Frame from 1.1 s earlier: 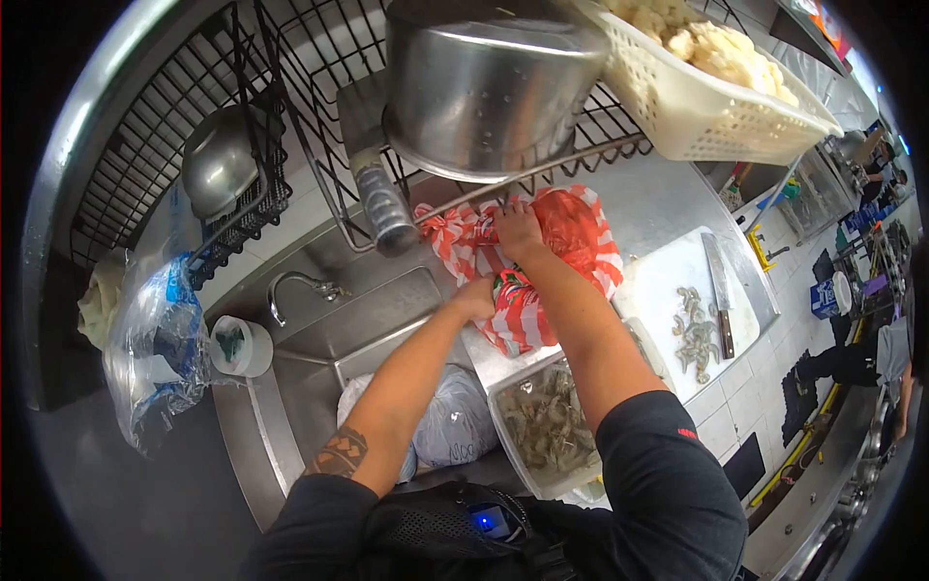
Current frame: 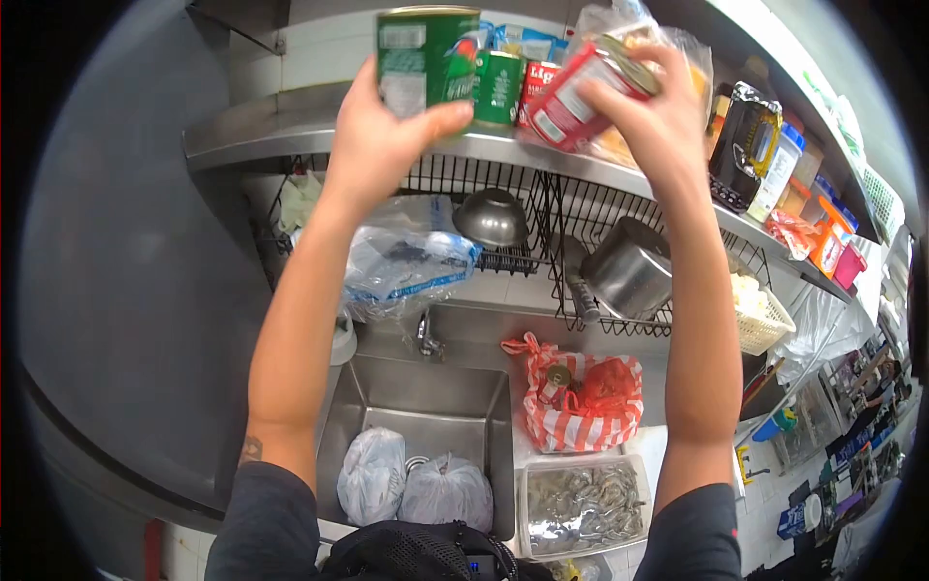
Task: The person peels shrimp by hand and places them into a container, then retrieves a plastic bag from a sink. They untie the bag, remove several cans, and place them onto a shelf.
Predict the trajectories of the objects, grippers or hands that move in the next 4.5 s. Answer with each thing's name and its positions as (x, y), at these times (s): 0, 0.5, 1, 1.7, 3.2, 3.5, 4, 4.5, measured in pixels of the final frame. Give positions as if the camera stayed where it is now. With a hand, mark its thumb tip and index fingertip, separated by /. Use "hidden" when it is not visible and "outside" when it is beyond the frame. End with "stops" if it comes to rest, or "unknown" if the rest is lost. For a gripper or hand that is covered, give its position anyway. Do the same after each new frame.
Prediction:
red and white striped plastic bag: (578, 407) (578, 407) (578, 407) (578, 407) (609, 405) (584, 403) (578, 417) (574, 408)
green sardine can: (428, 61) (479, 86) stops
red sardine can: (588, 94) (521, 96) stops
red sardine can: (556, 383) (556, 383) (556, 383) (549, 376) (442, 91) stops
green sardine can: hidden hidden hidden hidden (552, 399) (482, 351) hidden hidden
left hand: (472, 112)/(429, 62) (440, 91)/(428, 75) (421, 112)/(413, 81) (544, 405)/(539, 350) (549, 413)/(551, 369) (509, 384)/(474, 326) (383, 70)/(356, 66) (440, 88)/(404, 84)
right hand: (588, 82)/(627, 56) (550, 158)/(553, 134) (576, 373)/(576, 363) (553, 387)/(569, 346) (570, 404)/(560, 377) (574, 395)/(588, 362) (635, 413)/(633, 410) (606, 405)/(603, 394)

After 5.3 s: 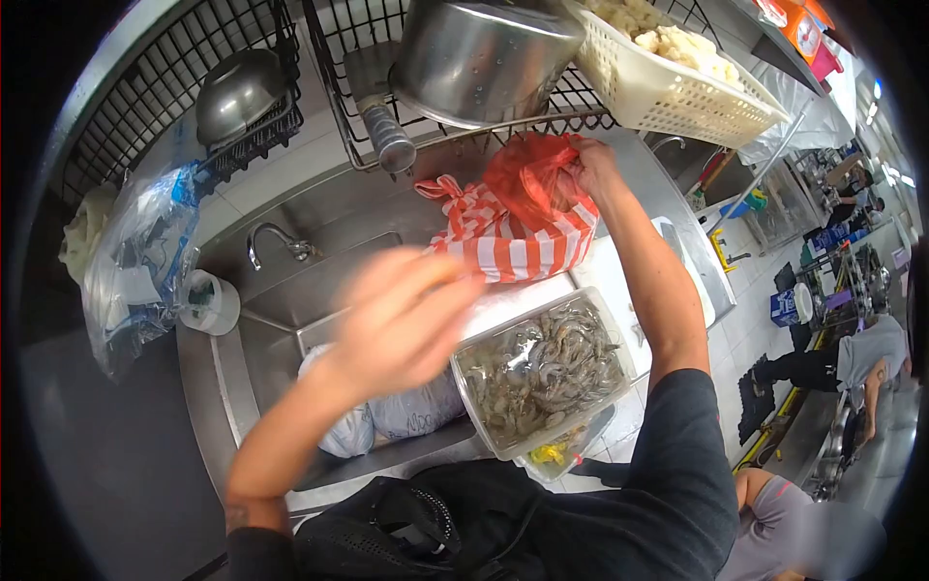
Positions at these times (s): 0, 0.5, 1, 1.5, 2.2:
red and white striped plastic bag: (511, 237) (446, 287) (395, 330) (367, 396) (643, 458)
small knotted red plastic bag: (534, 177) (587, 163) (569, 203) stops
left hand: (438, 306)/(446, 252) (344, 313)/(350, 298) (329, 350)/(327, 339) (356, 405)/(358, 393) (345, 419)/(338, 394)
right hand: (571, 136)/(569, 134) (597, 124)/(595, 121) (428, 340)/(424, 271) (349, 370)/(332, 345) (649, 464)/(656, 453)

